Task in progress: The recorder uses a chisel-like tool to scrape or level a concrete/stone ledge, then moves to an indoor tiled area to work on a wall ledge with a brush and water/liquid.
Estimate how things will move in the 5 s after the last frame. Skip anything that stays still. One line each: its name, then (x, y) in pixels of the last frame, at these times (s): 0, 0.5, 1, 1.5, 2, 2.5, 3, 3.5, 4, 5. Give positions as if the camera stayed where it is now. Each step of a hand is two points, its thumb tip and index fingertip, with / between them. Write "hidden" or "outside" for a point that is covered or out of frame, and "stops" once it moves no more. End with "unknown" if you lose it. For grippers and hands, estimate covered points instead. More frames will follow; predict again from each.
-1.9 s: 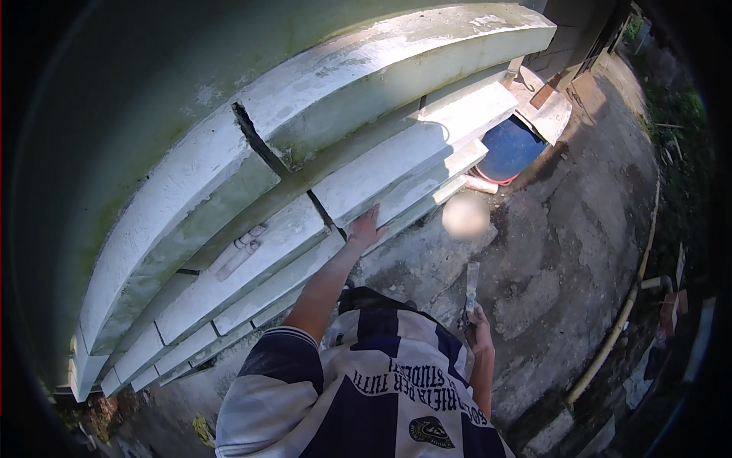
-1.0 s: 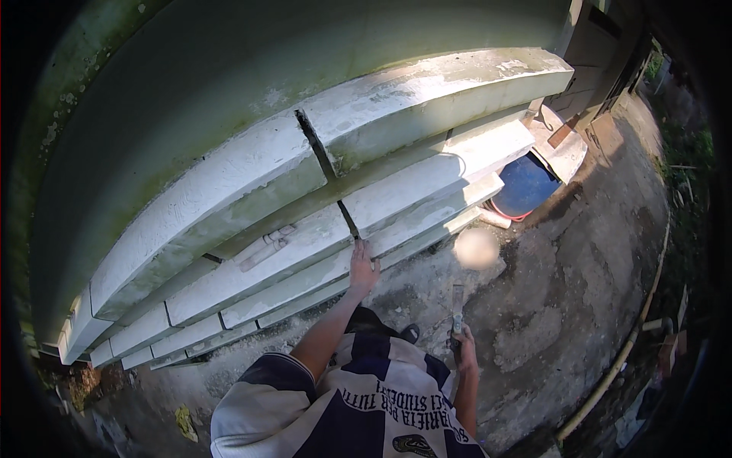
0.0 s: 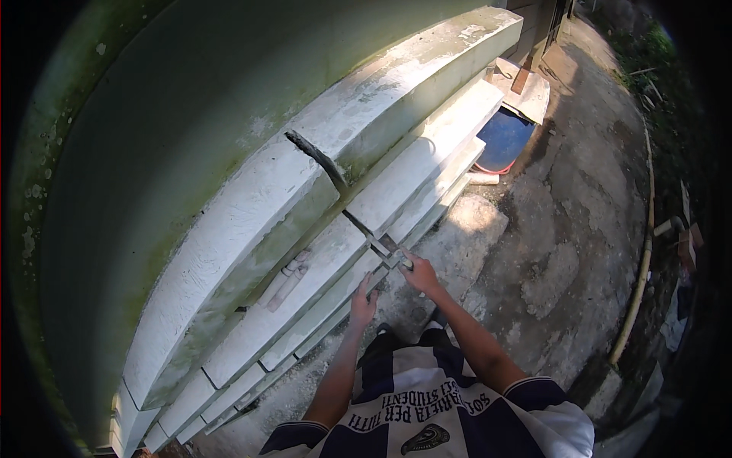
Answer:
metal chisel with dark handle: (400, 255) (405, 254) (401, 243) (402, 222) (400, 238) (407, 234) (406, 235) (403, 228) (401, 226) (400, 241)
left hand: (374, 292)/(368, 274) (360, 324)/(354, 308) (376, 299)/(370, 284) (405, 243)/(401, 220) (412, 235)/(405, 240) (420, 232)/(413, 240) (419, 231)/(412, 238) (412, 223)/(408, 231) (409, 221)/(404, 228) (412, 237)/(405, 244)
right hand: (401, 268)/(403, 247) (403, 260)/(406, 245) (398, 248)/(401, 237) (392, 227)/(401, 224) (429, 240)/(457, 221) (430, 246)/(469, 223) (437, 234)/(477, 209) (415, 216)/(453, 195) (408, 214)/(440, 193) (431, 238)/(466, 217)

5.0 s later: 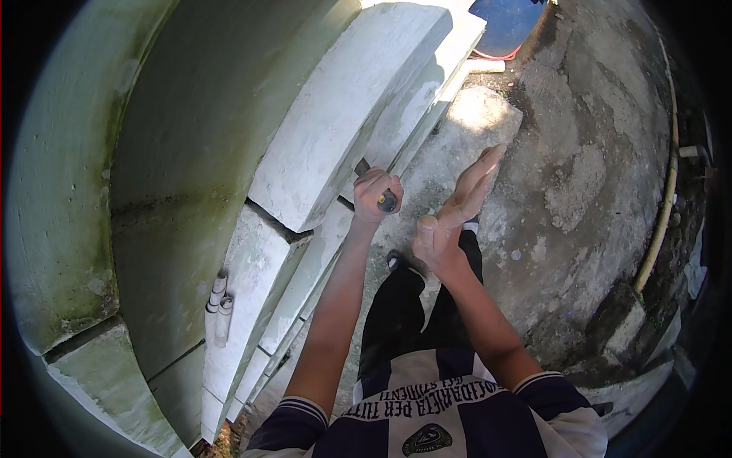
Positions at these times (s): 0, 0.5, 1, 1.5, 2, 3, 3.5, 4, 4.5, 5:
metal chisel with dark handle: (376, 188) (376, 189) (367, 174) (365, 178) (361, 188) (379, 202) (378, 197) (371, 196) (357, 187) (415, 232)
left hand: (395, 178)/(386, 192) (395, 178)/(386, 193) (388, 174)/(384, 182) (388, 177)/(380, 193) (396, 196)/(386, 207) (400, 203)/(390, 215) (399, 192)/(390, 205) (387, 183)/(382, 197) (392, 200)/(387, 202) (436, 246)/(443, 233)
right hand: (415, 214)/(482, 167) (431, 243)/(508, 210) (373, 165)/(423, 126) (357, 187)/(398, 140) (355, 199)/(393, 150) (394, 234)/(436, 168) (394, 252)/(452, 167) (390, 239)/(449, 187) (345, 182)/(387, 125) (415, 253)/(421, 231)

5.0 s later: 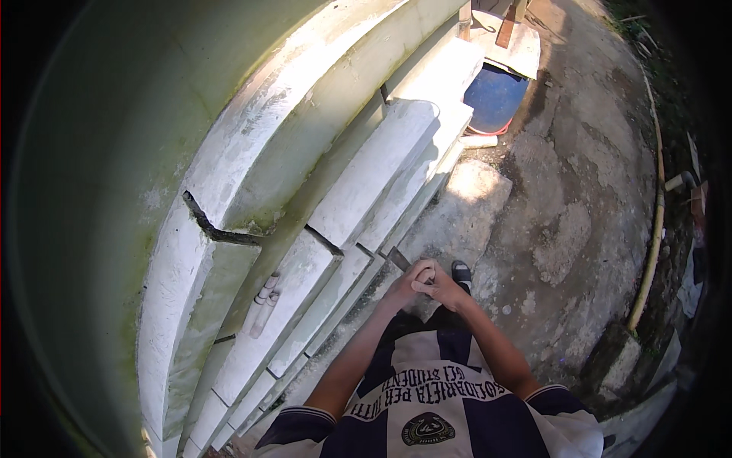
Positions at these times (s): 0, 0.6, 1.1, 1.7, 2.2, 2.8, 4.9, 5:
metal chisel with dark handle: (412, 270) (479, 254) (499, 246) (476, 279) (474, 291) (474, 279) (421, 221) (421, 220)
left hand: (428, 282)/(433, 271) (402, 227)/(387, 199) (390, 242)/(365, 225) (380, 246)/(362, 235) (377, 243)/(356, 236) (398, 243)/(381, 230) (386, 288)/(358, 274) (384, 290)/(355, 276)
right hand: (411, 285)/(417, 270) (483, 274)/(479, 258) (499, 268)/(498, 255) (477, 300)/(476, 285) (472, 311)/(474, 297) (468, 295)/(471, 283) (424, 234)/(421, 219) (422, 231)/(419, 217)

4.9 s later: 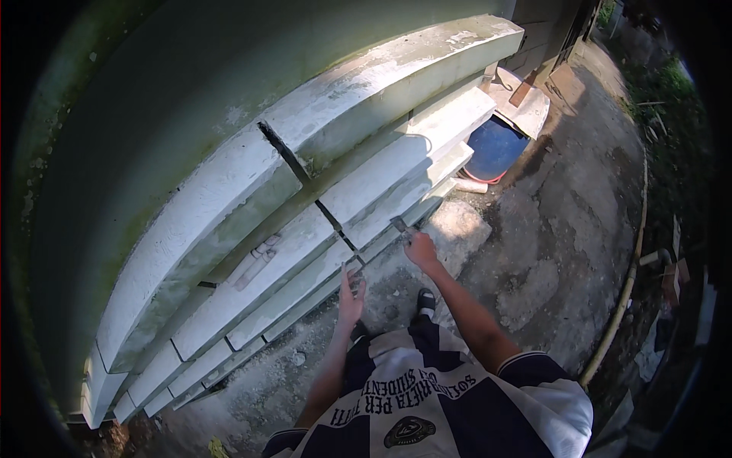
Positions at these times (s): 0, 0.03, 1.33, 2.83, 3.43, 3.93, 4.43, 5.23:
left hand: (363, 284)/(342, 265) (362, 285)/(339, 266) (387, 287)/(378, 270) (418, 232)/(409, 234) (419, 232)/(411, 234) (422, 238)/(413, 239) (419, 233)/(412, 236) (417, 240)/(414, 240)
right hand: (407, 245)/(407, 232) (406, 243)/(407, 230) (392, 237)/(396, 231) unknown

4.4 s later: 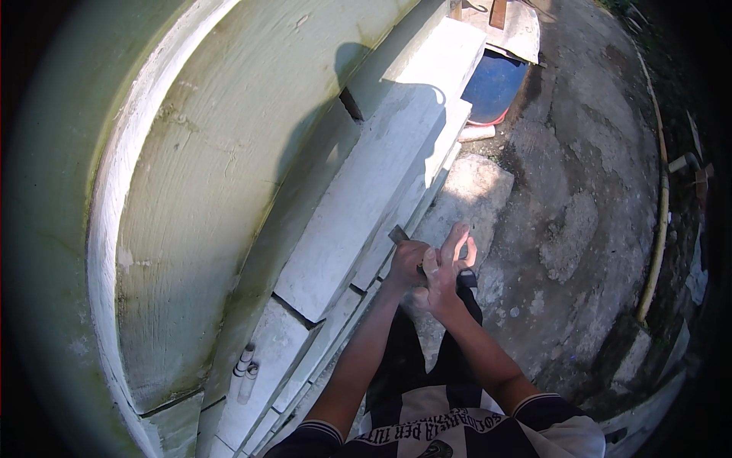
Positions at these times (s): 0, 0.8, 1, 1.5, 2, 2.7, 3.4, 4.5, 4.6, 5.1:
left hand: (432, 251)/(423, 258) (432, 260)/(428, 263) (432, 253)/(426, 258) (434, 255)/(426, 258) (431, 253)/(422, 259) (436, 262)/(428, 268) (427, 257)/(417, 268) (433, 260)/(425, 269) (432, 261)/(424, 269) (432, 274)/(424, 270)
right hand: (419, 295)/(435, 245) (429, 270)/(450, 220) (411, 262)/(423, 215) (405, 270)/(432, 221) (408, 276)/(443, 235) (479, 342)/(536, 320) (445, 315)/(479, 272) (478, 323)/(519, 280) (490, 332)/(536, 289) (431, 275)/(442, 250)

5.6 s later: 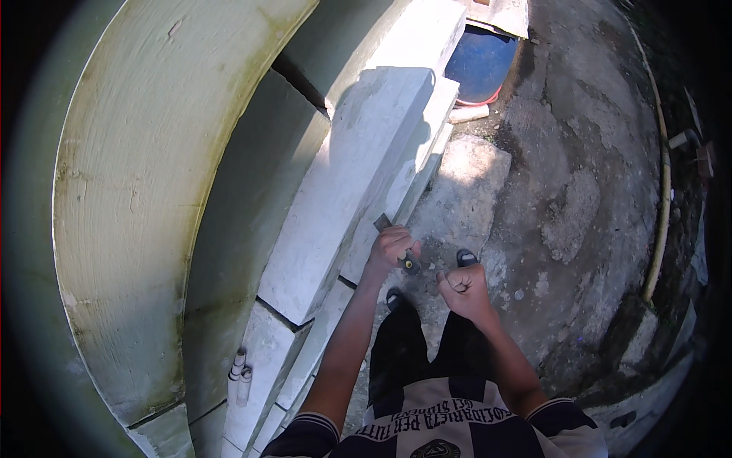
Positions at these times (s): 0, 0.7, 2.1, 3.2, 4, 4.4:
metal chisel with dark handle: (396, 244) (397, 246) (396, 246) (397, 243) (398, 244) (389, 230)
right hand: (437, 282)/(464, 291) (406, 278)/(433, 291) (409, 288)/(419, 278) (410, 294)/(420, 283) (417, 304)/(426, 289) (380, 266)/(381, 235)

